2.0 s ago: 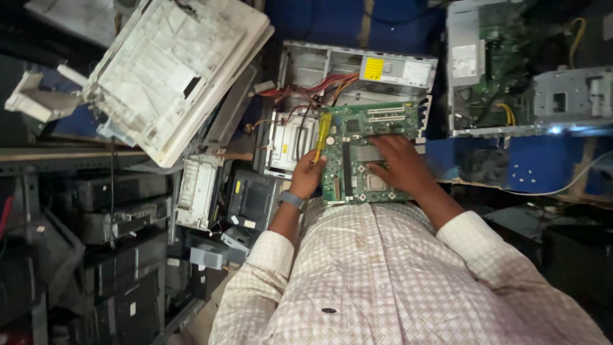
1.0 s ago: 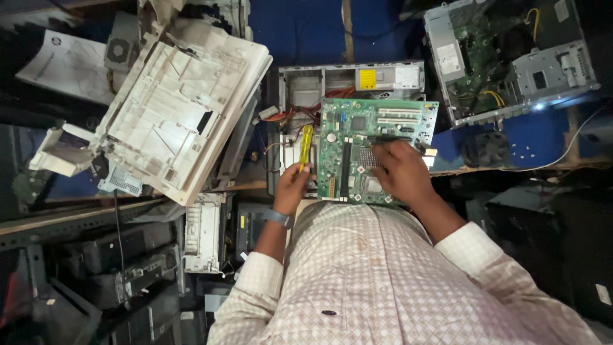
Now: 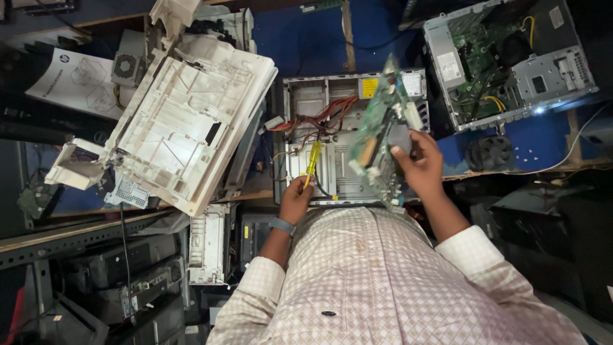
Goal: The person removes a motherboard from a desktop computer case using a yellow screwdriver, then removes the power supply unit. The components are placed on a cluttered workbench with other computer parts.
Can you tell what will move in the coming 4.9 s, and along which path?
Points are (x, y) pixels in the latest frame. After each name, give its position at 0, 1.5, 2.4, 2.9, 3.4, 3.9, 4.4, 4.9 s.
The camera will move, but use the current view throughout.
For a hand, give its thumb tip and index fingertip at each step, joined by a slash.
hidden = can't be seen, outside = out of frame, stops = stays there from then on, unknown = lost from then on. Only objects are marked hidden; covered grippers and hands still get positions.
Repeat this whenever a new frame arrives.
green motherboard: (385, 132) (335, 116) (318, 105) stops
yellow screwdriver: (310, 171) (286, 185) (287, 192) (285, 197) (280, 192) (277, 185) stops
left hand: (313, 184)/(314, 182) (291, 195)/(293, 196) (299, 210)/(282, 200) (300, 211)/(282, 205) (297, 208)/(277, 200) (286, 199)/(271, 201) (282, 189)/(266, 192) (295, 188)/(284, 194)
right hand: (396, 150)/(403, 134) (332, 129)/(335, 110) (381, 136)/(392, 115) (419, 169)/(430, 158) (415, 160)/(423, 150) (409, 159)/(418, 153) (404, 165)/(417, 157) (400, 156)/(406, 159)

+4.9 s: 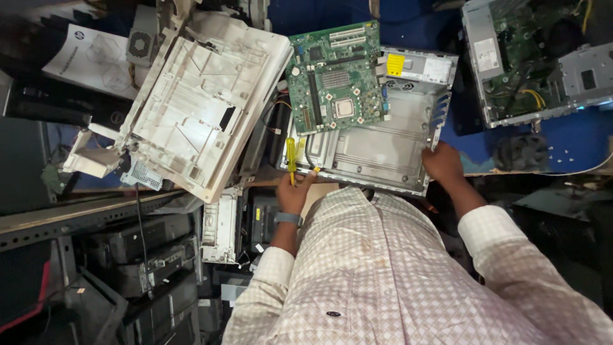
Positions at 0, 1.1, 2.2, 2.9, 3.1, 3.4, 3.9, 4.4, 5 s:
yellow screwdriver: (292, 168) (278, 151) (337, 190) (403, 187) (495, 217) (535, 206) (531, 205) stops
open slim computer case: (369, 120) (376, 132) (377, 143) stops
left hand: (313, 174)/(302, 179) (297, 160)/(290, 172) (366, 197)/(339, 188) (402, 206)/(395, 204) (492, 225)/(504, 220) (547, 207)/(546, 190) (492, 170)/(490, 164) stops
right hand: (426, 149)/(431, 151) (418, 177)/(425, 179) (442, 158)/(442, 168) (487, 183)/(486, 182) (525, 232)/(531, 212) (550, 241)/(549, 239) (550, 235)/(545, 233) stops

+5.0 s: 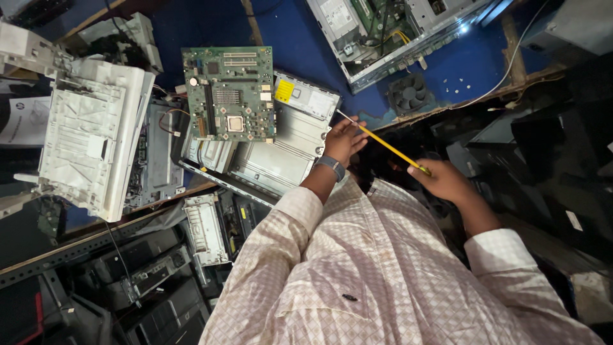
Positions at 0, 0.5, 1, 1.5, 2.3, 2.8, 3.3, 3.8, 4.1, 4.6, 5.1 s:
yellow screwdriver: (387, 145) (393, 141) (393, 138) (392, 137) (391, 138) (388, 142) (391, 143) (406, 159) (408, 160) (406, 159) (413, 176)
left hand: (355, 123)/(357, 118) (357, 119)/(357, 119) (358, 118)/(359, 116) (359, 120)/(358, 114) (359, 119)/(357, 111) (357, 120)/(356, 110) (335, 110)/(342, 104) (338, 107)/(339, 105) (338, 106)/(340, 107) (337, 106)/(339, 106) (359, 109)/(362, 107)
right hand: (410, 170)/(413, 169) (417, 161)/(418, 155) (427, 159)/(438, 167) (432, 157)/(431, 157) (431, 165)/(430, 167) (426, 171)/(420, 167) (429, 167)/(434, 158) (437, 191)/(443, 185) (438, 193)/(445, 186) (435, 192)/(443, 186) (441, 208)/(448, 203)

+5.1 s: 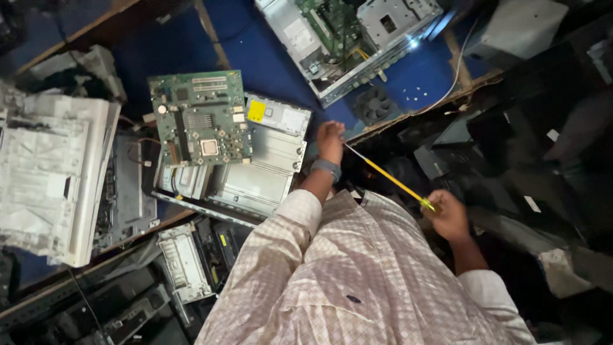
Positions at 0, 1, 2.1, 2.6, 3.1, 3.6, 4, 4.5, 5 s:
yellow screwdriver: (393, 179) (414, 208) (359, 157) (359, 154) (359, 154) (360, 151) (356, 148) (357, 142) (360, 149)
left hand: (334, 121)/(336, 119) (439, 61)/(439, 55) (326, 139)/(326, 139) (324, 140)/(325, 140) (325, 139)/(326, 139) (325, 137)/(325, 139) stops
right hand: (422, 206)/(428, 200) (430, 244)/(440, 238) (387, 176)/(393, 174) (386, 170)/(392, 167) (387, 170)/(392, 167) (390, 161)/(394, 164) (387, 157)/(398, 173) (386, 157)/(396, 150) (388, 163)/(397, 157)

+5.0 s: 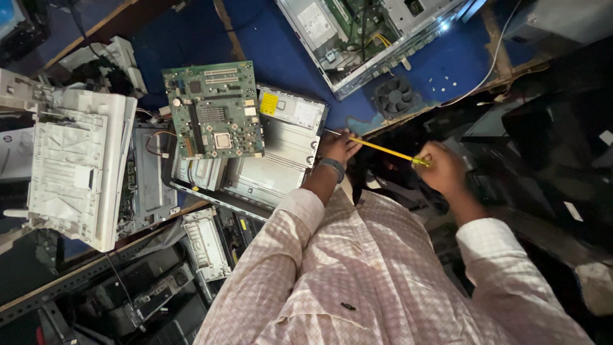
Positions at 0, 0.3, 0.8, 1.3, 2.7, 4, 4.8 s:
yellow screwdriver: (383, 149) (380, 153) (380, 154) (381, 153) (398, 160) (423, 182) (388, 137)
left hand: (348, 131)/(347, 131) (343, 133)/(341, 127) (346, 134)/(342, 128) (342, 132)/(341, 129) (336, 121)/(336, 115) (394, 130)/(383, 139) (353, 120)/(352, 118)
right hand: (413, 166)/(423, 160) (416, 173)/(418, 178) (413, 176)/(412, 172) (413, 173)/(421, 166) (423, 191)/(432, 188) (442, 228)/(450, 218) (417, 155)/(418, 154)

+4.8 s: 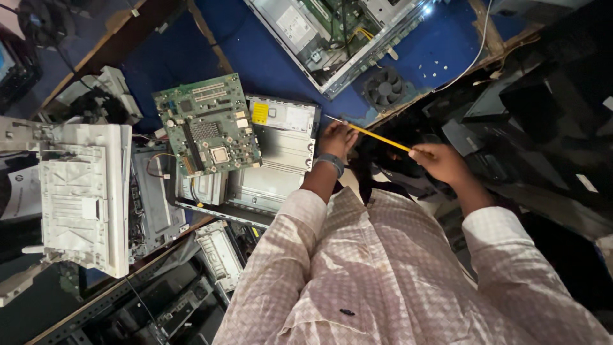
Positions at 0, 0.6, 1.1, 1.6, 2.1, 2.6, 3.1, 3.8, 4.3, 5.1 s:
yellow screwdriver: (380, 138) (379, 137) (383, 128) (382, 122) (379, 135) (378, 136) (380, 136) (373, 147) (382, 162) (403, 176)
left hand: (345, 124)/(344, 122) (346, 123)/(343, 122) (346, 118)/(342, 116) (348, 116)/(345, 114) (344, 120)/(339, 110) (345, 119)/(343, 112) (349, 119)/(344, 116) (338, 123)/(337, 118) (327, 116)/(332, 113) (322, 103)/(322, 101)
right hand: (411, 154)/(413, 152) (409, 151)/(410, 150) (425, 132)/(422, 140) (412, 133)/(423, 127) (413, 153)/(419, 157) (411, 166)/(417, 151) (414, 158)/(417, 147) (406, 167)/(403, 171) (415, 196)/(414, 191) (429, 212)/(426, 208)

